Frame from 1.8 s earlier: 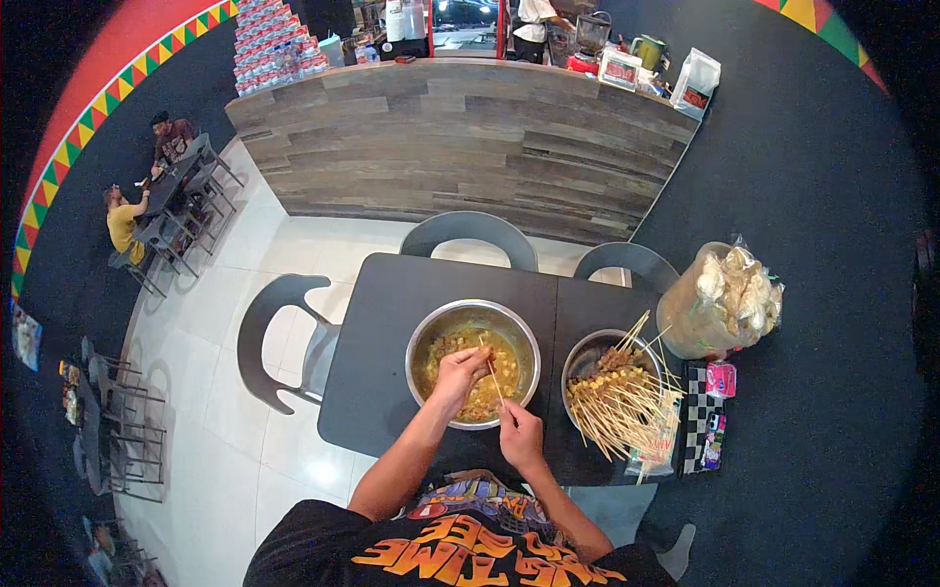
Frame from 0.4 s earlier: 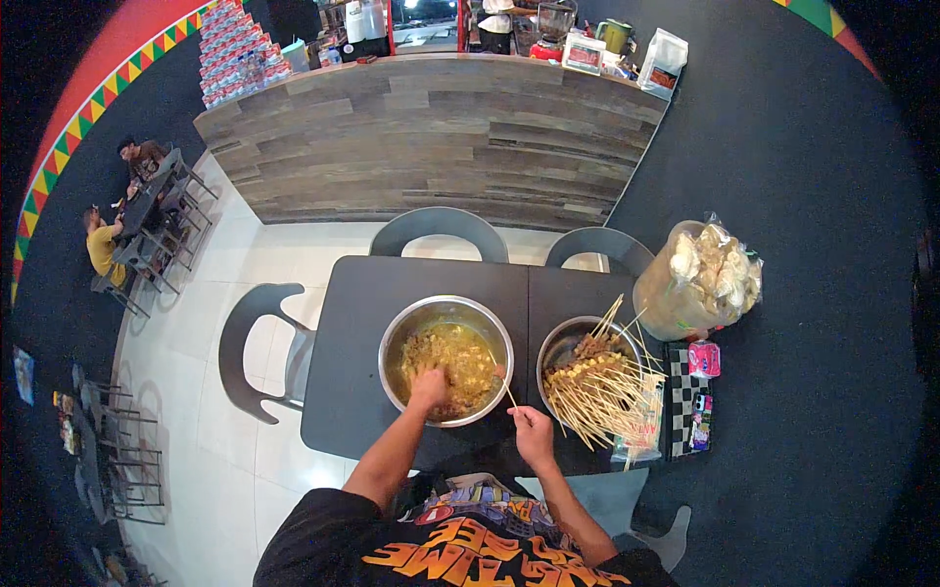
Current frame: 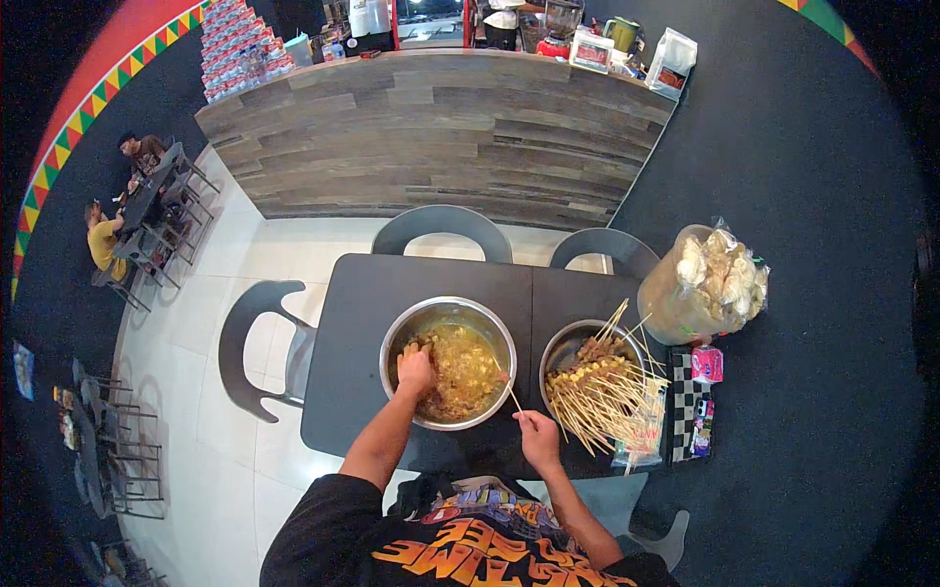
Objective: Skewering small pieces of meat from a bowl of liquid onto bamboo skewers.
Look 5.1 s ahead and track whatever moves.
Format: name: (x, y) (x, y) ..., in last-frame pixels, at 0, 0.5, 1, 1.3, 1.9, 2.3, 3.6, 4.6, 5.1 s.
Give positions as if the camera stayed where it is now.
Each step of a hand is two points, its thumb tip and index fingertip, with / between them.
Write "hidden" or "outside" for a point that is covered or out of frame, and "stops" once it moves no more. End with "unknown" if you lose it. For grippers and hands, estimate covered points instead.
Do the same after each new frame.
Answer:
bamboo skewer: (510, 389) (502, 389) (473, 387) (455, 391) (470, 388) (482, 386) (484, 393) (477, 383) (479, 379)
small piece of marinated meat: (502, 377) (496, 377) (468, 375) (447, 380) (461, 378) (474, 376) (476, 382) (471, 374) (473, 369)
small piece of marinated meat: hidden hidden (431, 358) (434, 364) (445, 367) (460, 359) (463, 364) (452, 353) (459, 345)
left hand: (434, 366)/(429, 353) (431, 366)/(430, 355) (429, 359)/(434, 350) (431, 362)/(434, 351) (439, 357)/(447, 352) (451, 352)/(458, 346) (456, 351)/(462, 347) (449, 345)/(453, 342) (453, 343)/(459, 336)
right hand: (523, 416)/(518, 416) (515, 416)/(510, 416) (486, 413)/(482, 413) (472, 419)/(467, 419) (493, 419)/(483, 422) (510, 418)/(498, 423) (509, 420)/(499, 427) (503, 413)/(495, 421) (503, 411)/(495, 419)

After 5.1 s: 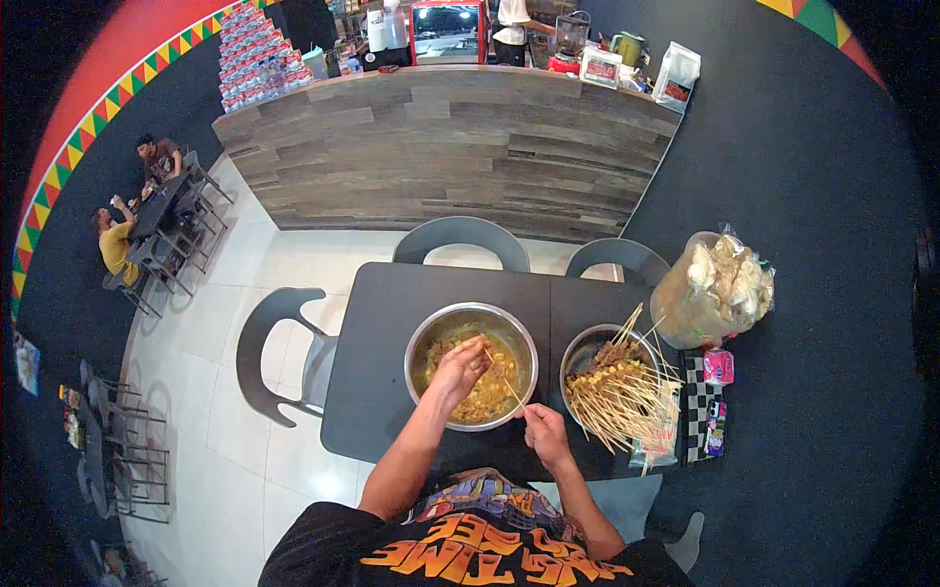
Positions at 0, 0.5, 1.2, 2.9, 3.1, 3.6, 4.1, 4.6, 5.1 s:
bamboo skewer: (504, 379) (509, 379) (502, 385) (489, 381) (487, 371) (482, 379) (484, 382) (489, 383) (489, 372)
small piece of marinated meat: (498, 370) (504, 372) (495, 374) (481, 370) (482, 361) (475, 364) (477, 367) (482, 367) (485, 364)
left hand: (479, 345)/(484, 339) (470, 337)/(476, 333) (472, 343)/(479, 341) (467, 345)/(475, 343) (460, 338)/(470, 339) (464, 335)/(473, 337) (467, 339)/(476, 341) (474, 344)/(483, 344) (477, 352)/(487, 354)
right hand: (528, 410)/(520, 418) (532, 413)/(523, 419) (525, 412)/(517, 421) (507, 411)/(497, 415) (505, 403)/(501, 400) (497, 409)/(497, 405) (500, 410)/(496, 408) (501, 406)/(491, 409) (506, 399)/(493, 405)

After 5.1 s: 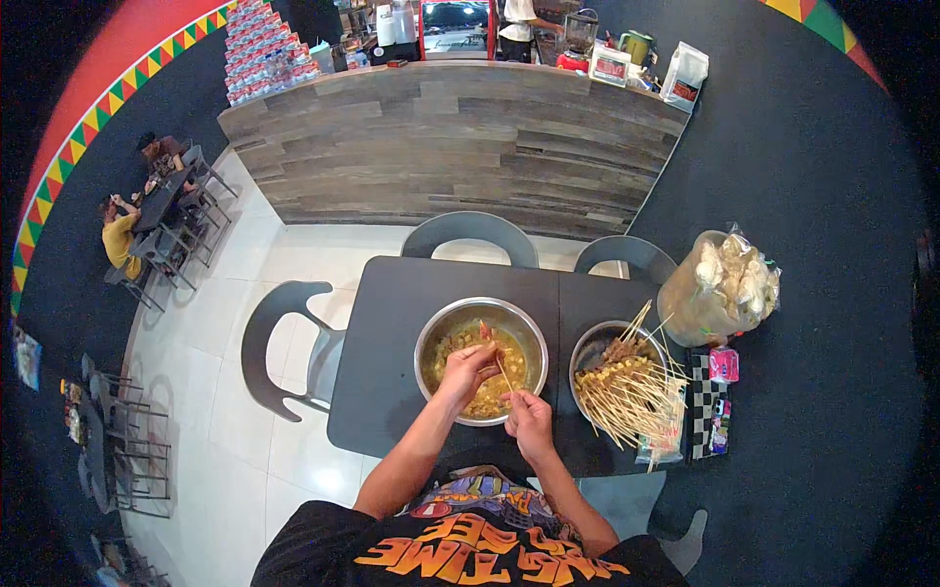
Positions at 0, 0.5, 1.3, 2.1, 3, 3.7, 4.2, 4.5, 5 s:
small piece of marinated meat: (485, 332) (488, 329) (486, 334) (484, 340) (489, 341) (486, 347) (493, 341) (496, 343) (504, 343)

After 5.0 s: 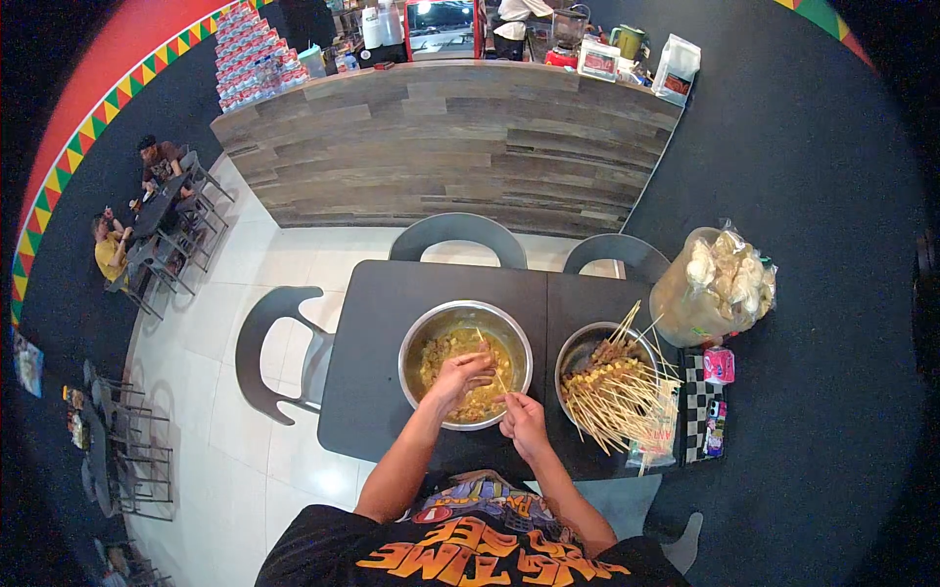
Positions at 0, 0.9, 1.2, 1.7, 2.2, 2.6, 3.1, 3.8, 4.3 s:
bamboo skewer: (495, 370) (511, 370) (509, 374) (498, 391) (486, 397) (494, 402) (503, 402) (509, 409) (510, 408)
small piece of marinated meat: (492, 361) (508, 361) (507, 364) (494, 381) (480, 388) (486, 393) (497, 393) (502, 400) (504, 399)
small piece of marinated meat: (485, 348) (503, 349) (502, 351) (490, 370) (473, 379) (479, 384) (489, 384) (494, 391) (496, 391)
small piece of marinated meat: hidden hidden hidden (459, 351) (451, 358) (469, 368) (474, 367) (481, 377) (484, 374)
left hand: (485, 361)/(491, 360) (441, 386)/(436, 380) (452, 371)/(445, 367) (458, 355)/(462, 352) (455, 366)/(457, 356) (467, 367)/(472, 361) (468, 366)/(473, 359) (477, 370)/(482, 366) (478, 369)/(484, 363)
right hand: (510, 396)/(499, 402) (525, 398)/(514, 403) (520, 402)/(509, 406) (514, 415)/(504, 420) (504, 422)/(496, 426) (511, 427)/(503, 430) (523, 427)/(516, 431) (529, 431)/(522, 436) (530, 431)/(523, 435)

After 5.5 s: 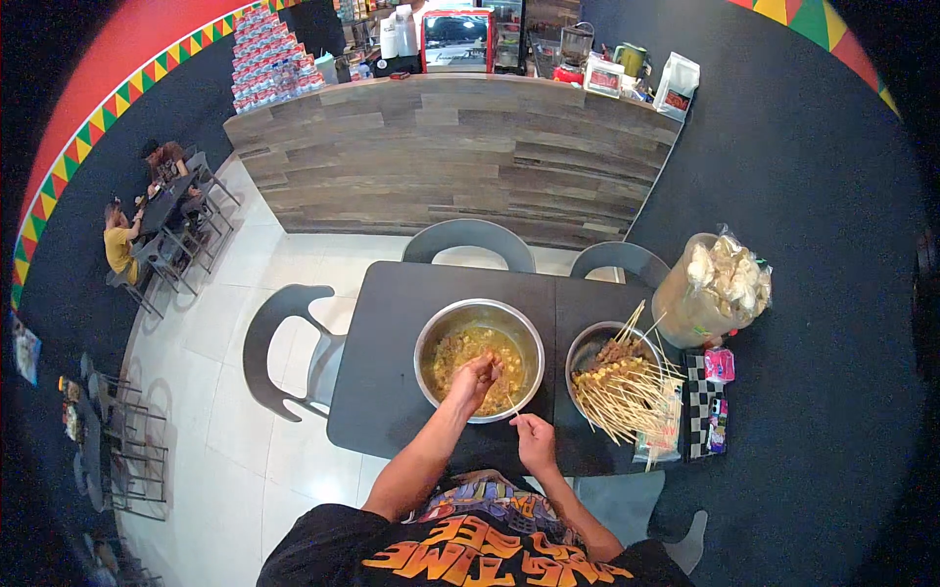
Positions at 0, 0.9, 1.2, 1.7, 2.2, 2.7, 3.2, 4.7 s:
bamboo skewer: (508, 396) (487, 383) (483, 383) (484, 387) (490, 387) (491, 386) (502, 371) (500, 367)
small piece of marinated meat: (502, 384) (483, 372) (481, 373) (481, 377) (488, 376) (490, 376) (498, 357) (498, 357)
small piece of marinated meat: (496, 373) (480, 360) (480, 362) (480, 366) (485, 367) (488, 367) (493, 347) (494, 347)
small piece of marinated meat: (492, 361) (477, 343) (480, 346) (484, 353) (488, 357) (492, 358) (486, 333) (488, 331)
left hand: (489, 356)/(494, 357) (475, 336)/(483, 343) (475, 335)/(483, 341) (479, 342)/(487, 348) (481, 343)/(490, 348) (485, 344)/(493, 348) (481, 325)/(493, 333) (481, 323)/(492, 326)
right hand: (521, 419)/(515, 424) (495, 405)/(489, 409) (490, 408)/(487, 410) (491, 411)/(486, 413) (496, 409)/(490, 412) (498, 408)/(491, 411) (510, 395)/(506, 398) (511, 394)/(508, 395)

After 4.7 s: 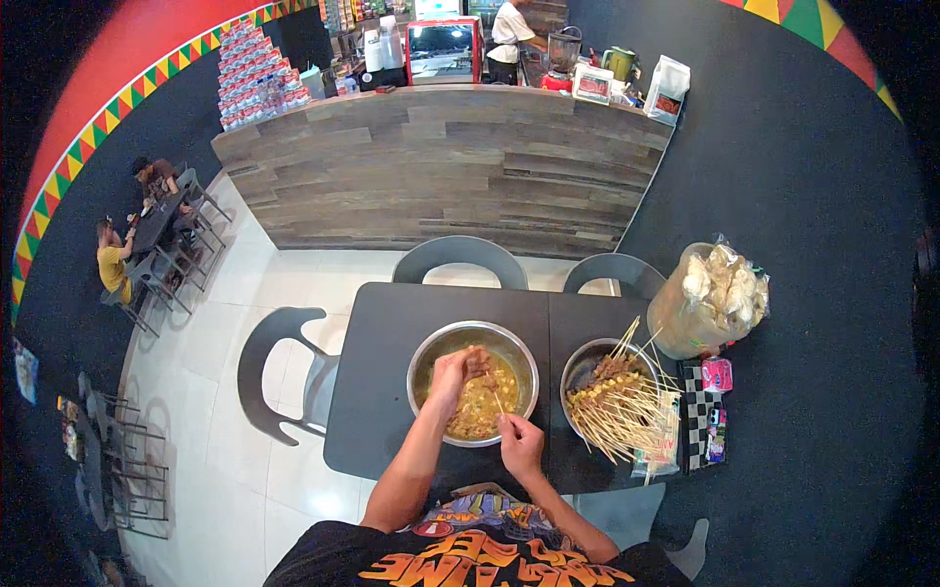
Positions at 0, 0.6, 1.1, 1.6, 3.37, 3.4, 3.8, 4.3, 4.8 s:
left hand: (472, 349)/(484, 351) (487, 361)/(494, 368) (487, 364)/(495, 370) (504, 376)/(509, 380) (475, 349)/(480, 350) (475, 349)/(479, 349) (470, 347)/(475, 345) (474, 345)/(481, 346) (471, 350)/(478, 353)

